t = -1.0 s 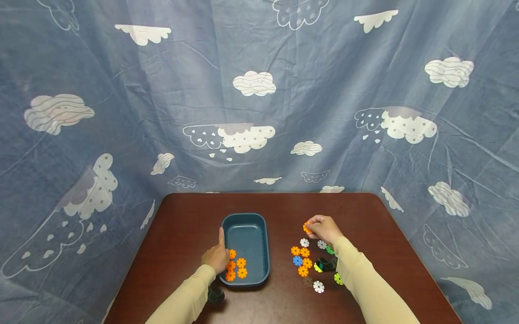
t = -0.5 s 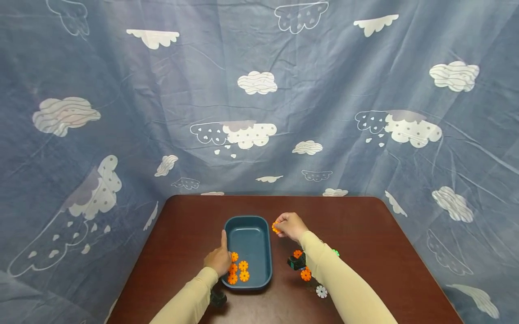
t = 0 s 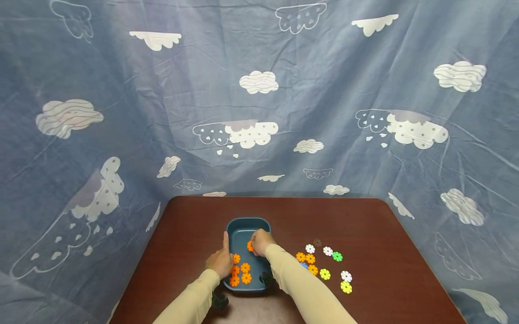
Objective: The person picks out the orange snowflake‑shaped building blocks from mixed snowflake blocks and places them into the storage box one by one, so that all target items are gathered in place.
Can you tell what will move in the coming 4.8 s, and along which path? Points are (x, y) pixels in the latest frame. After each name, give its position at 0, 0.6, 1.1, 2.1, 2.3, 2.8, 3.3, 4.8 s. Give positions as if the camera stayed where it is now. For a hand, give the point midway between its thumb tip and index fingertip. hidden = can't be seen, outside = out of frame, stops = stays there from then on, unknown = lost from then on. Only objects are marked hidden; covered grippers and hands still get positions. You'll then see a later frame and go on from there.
orange snowflake block: (251, 246) (245, 258) stops
orange snowflake block: (301, 257) (301, 257) (301, 257) (301, 257) (301, 257) (301, 257) (287, 244) (339, 253)
right hand: (262, 247) (261, 253) (294, 231) (310, 259) (310, 261) (306, 252) (298, 253) (346, 248)

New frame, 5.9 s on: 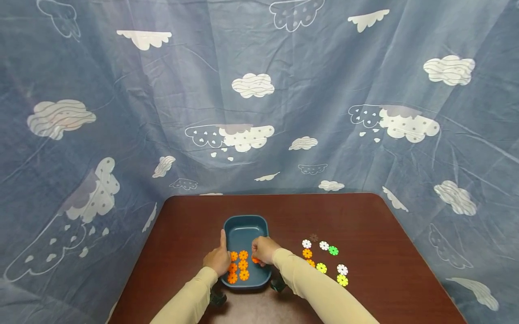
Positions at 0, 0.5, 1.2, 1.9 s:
orange snowflake block: (255, 259) (254, 266) (252, 275) (252, 275)

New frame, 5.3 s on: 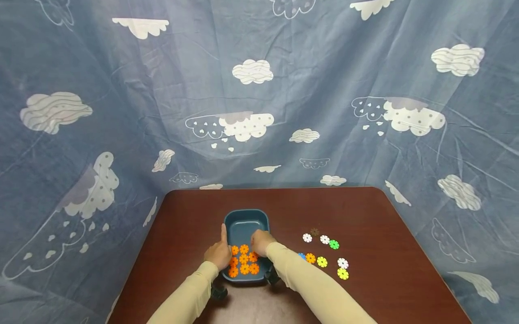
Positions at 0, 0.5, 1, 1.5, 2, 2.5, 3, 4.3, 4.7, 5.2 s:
orange snowflake block: (311, 258) (311, 258) (311, 258) (310, 257) (315, 251) (323, 236) (300, 214) (253, 245) stops
right hand: (264, 250) (305, 238) (322, 262) (323, 261) (327, 253) (336, 234) (312, 214) (265, 234) (299, 238) (317, 269)

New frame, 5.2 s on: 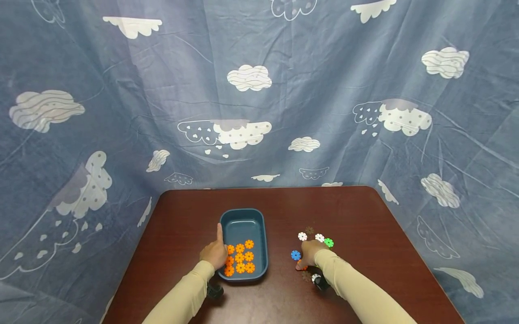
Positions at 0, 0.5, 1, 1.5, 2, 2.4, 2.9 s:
orange snowflake block: (301, 265) (301, 262) (300, 259) (305, 247) (287, 223) (255, 226) (241, 239)
right hand: (313, 268) (314, 268) (314, 265) (316, 249) (298, 225) (266, 225) (251, 237)

